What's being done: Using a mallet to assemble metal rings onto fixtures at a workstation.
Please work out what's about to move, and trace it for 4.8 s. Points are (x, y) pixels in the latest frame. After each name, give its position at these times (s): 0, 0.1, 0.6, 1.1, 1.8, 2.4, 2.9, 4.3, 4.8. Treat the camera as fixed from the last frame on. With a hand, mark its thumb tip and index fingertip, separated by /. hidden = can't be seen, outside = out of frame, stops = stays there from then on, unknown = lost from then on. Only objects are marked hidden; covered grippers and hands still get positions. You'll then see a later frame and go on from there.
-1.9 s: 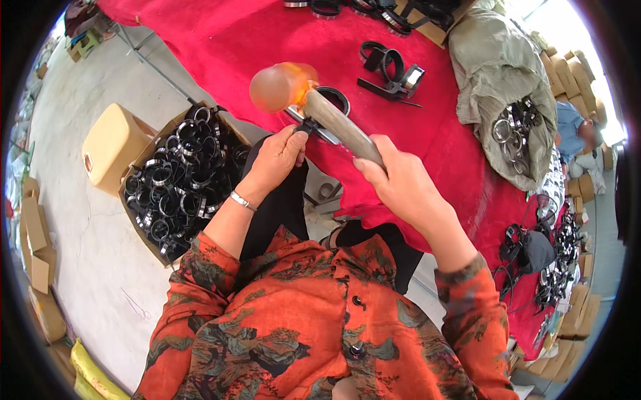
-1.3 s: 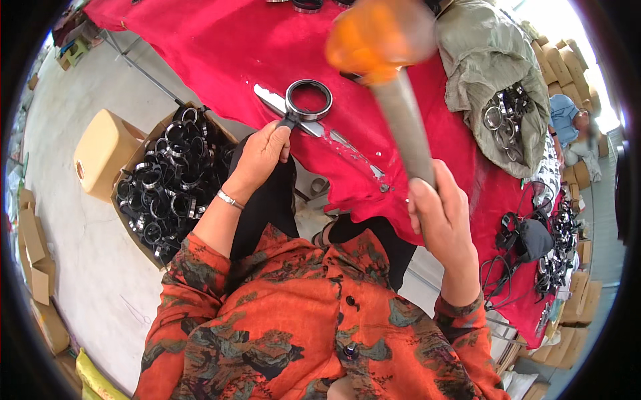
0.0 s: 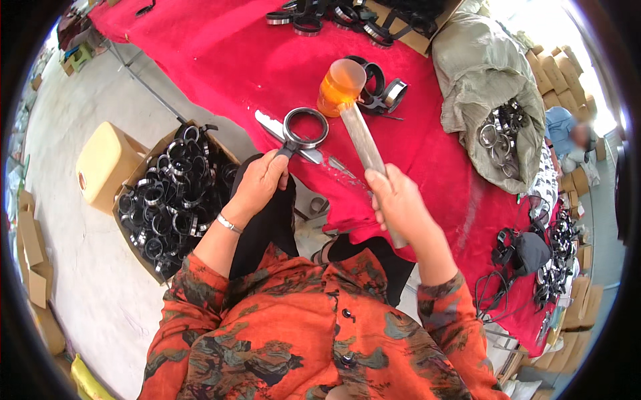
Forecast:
orange-headed mallet: (358, 130) (350, 116) (322, 95) (347, 159) (397, 171) (380, 173) (385, 193) (401, 138) (384, 121)
black fixture with metal ring: (303, 130) (300, 132) (304, 130) (297, 129) (223, 198) hidden hidden hidden hidden
black fixture with metal ring: (394, 96) (394, 96) (394, 96) (394, 96) (394, 96) (394, 96) (390, 97) (302, 136) (308, 136)
left hand: (287, 156)/(284, 174) (282, 156)/(279, 175) (286, 156)/(282, 176) (291, 155)/(290, 171) (222, 210)/(216, 215) (241, 123)/(240, 126) (384, 125)/(370, 101) (273, 150)/(278, 164) (289, 162)/(289, 172)
right hand: (372, 175)/(383, 186) (371, 162)/(384, 180) (358, 160)/(372, 166) (378, 217)/(382, 207) (410, 220)/(407, 218) (396, 229)/(398, 219) (399, 246)/(396, 236) (396, 233)/(407, 201) (395, 234)/(399, 195)

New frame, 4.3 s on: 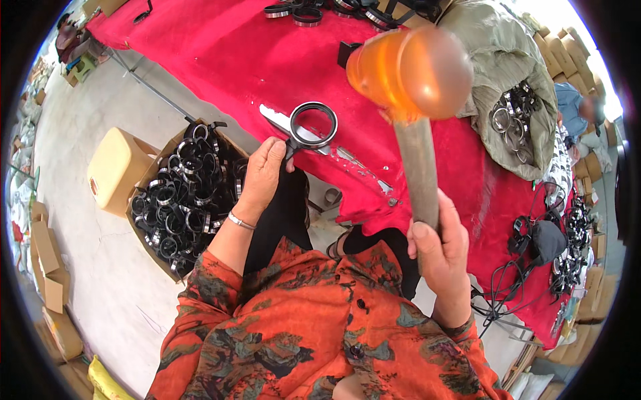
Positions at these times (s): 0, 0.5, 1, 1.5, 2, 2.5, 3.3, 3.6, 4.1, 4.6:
orange-headed mallet: (414, 125) (394, 108) (345, 101) (370, 116) (385, 113) (411, 132) (311, 146) (309, 81) (371, 104) (387, 138)
black fixture with metal ring: (311, 127) (318, 127) (321, 126) (315, 129) (312, 124) (313, 123) (321, 117) (314, 122) (317, 120) (312, 121)
left hand: (283, 142)/(289, 156) (300, 154)/(301, 164) (301, 153)/(299, 167) (297, 155)/(293, 167) (293, 152)/(293, 166) (297, 152)/(297, 167) (305, 149)/(302, 161) stops
right hand: (410, 225)/(421, 191) (409, 226)/(413, 185) (374, 169)/(379, 155) (392, 148)/(393, 166) (415, 160)/(409, 171) (424, 204)/(413, 208) (358, 201)/(369, 180) (359, 165)/(367, 150) (385, 147)/(384, 162) (415, 187)/(406, 194)

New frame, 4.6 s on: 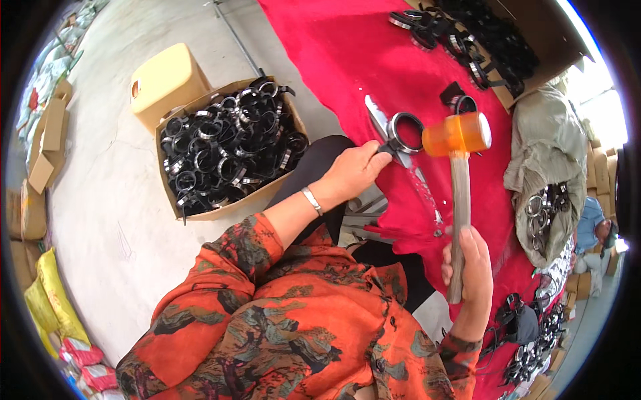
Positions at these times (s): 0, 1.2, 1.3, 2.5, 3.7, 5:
orange-headed mallet: (460, 180) (453, 200) (453, 199) (454, 218) (461, 171) (459, 174)
black fixture with metal ring: (404, 134) (240, 138) (241, 138) hidden hidden hidden
black fixture with metal ring: (465, 106) (465, 106) (465, 106) (429, 138) (406, 147) (397, 139)
left hand: (387, 158)/(372, 164) (243, 160)/(244, 160) (243, 161)/(244, 161) (391, 150)/(397, 150) (378, 164)/(375, 178) (376, 160)/(368, 176)
right hand: (466, 230)/(452, 233) (455, 251)/(450, 246) (454, 251)/(450, 246) (445, 272)/(437, 263) (439, 257)/(450, 229) (448, 226)/(444, 241)

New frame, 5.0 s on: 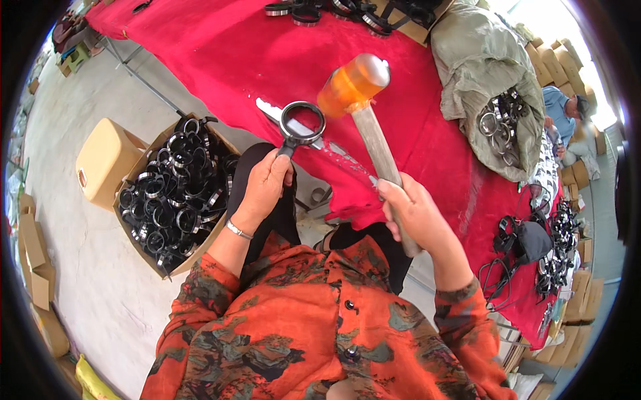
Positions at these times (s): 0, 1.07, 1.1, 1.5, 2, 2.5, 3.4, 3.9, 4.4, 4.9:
orange-headed mallet: (371, 130) (316, 132) (304, 141) (315, 103) (356, 104) (380, 102) (400, 161) (391, 163) (378, 165) (388, 173)
black fixture with metal ring: (301, 125) (314, 119) (314, 117) (312, 119) (304, 130) (294, 132) (221, 184) hidden hidden hidden
black fixture with metal ring: (372, 75) (372, 75) (372, 75) (372, 75) (372, 75) (372, 75) (372, 75) (372, 75) (366, 64) (325, 115)
left hand: (288, 155)/(290, 173) (294, 150)/(296, 167) (296, 150)/(298, 167) (296, 147)/(298, 166) (287, 158)/(291, 174) (273, 162)/(278, 181) (213, 190)/(206, 192) (262, 73)/(256, 75) (337, 74)/(344, 61) (301, 135)/(298, 141)
right hand: (381, 186)/(387, 202) (359, 194)/(379, 187) (352, 194)/(373, 187) (351, 153)/(369, 151) (373, 143)/(384, 159) (409, 161)/(399, 176) (416, 207)/(412, 211) (406, 216)/(405, 215) (396, 223)/(403, 214) (386, 236)/(383, 229)

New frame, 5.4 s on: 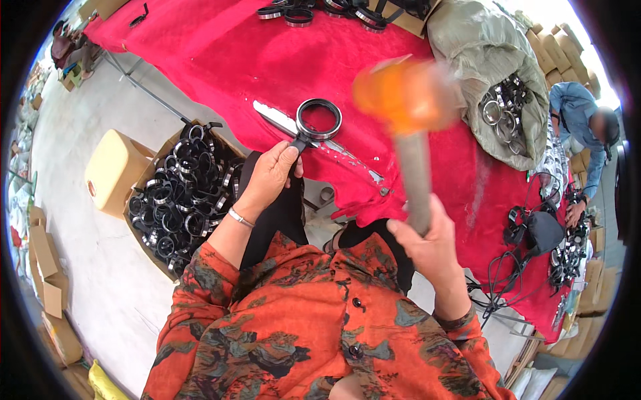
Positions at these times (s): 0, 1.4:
orange-headed mallet: (411, 140) (387, 109)
right hand: (391, 224)/(406, 208) (399, 168)/(411, 164)

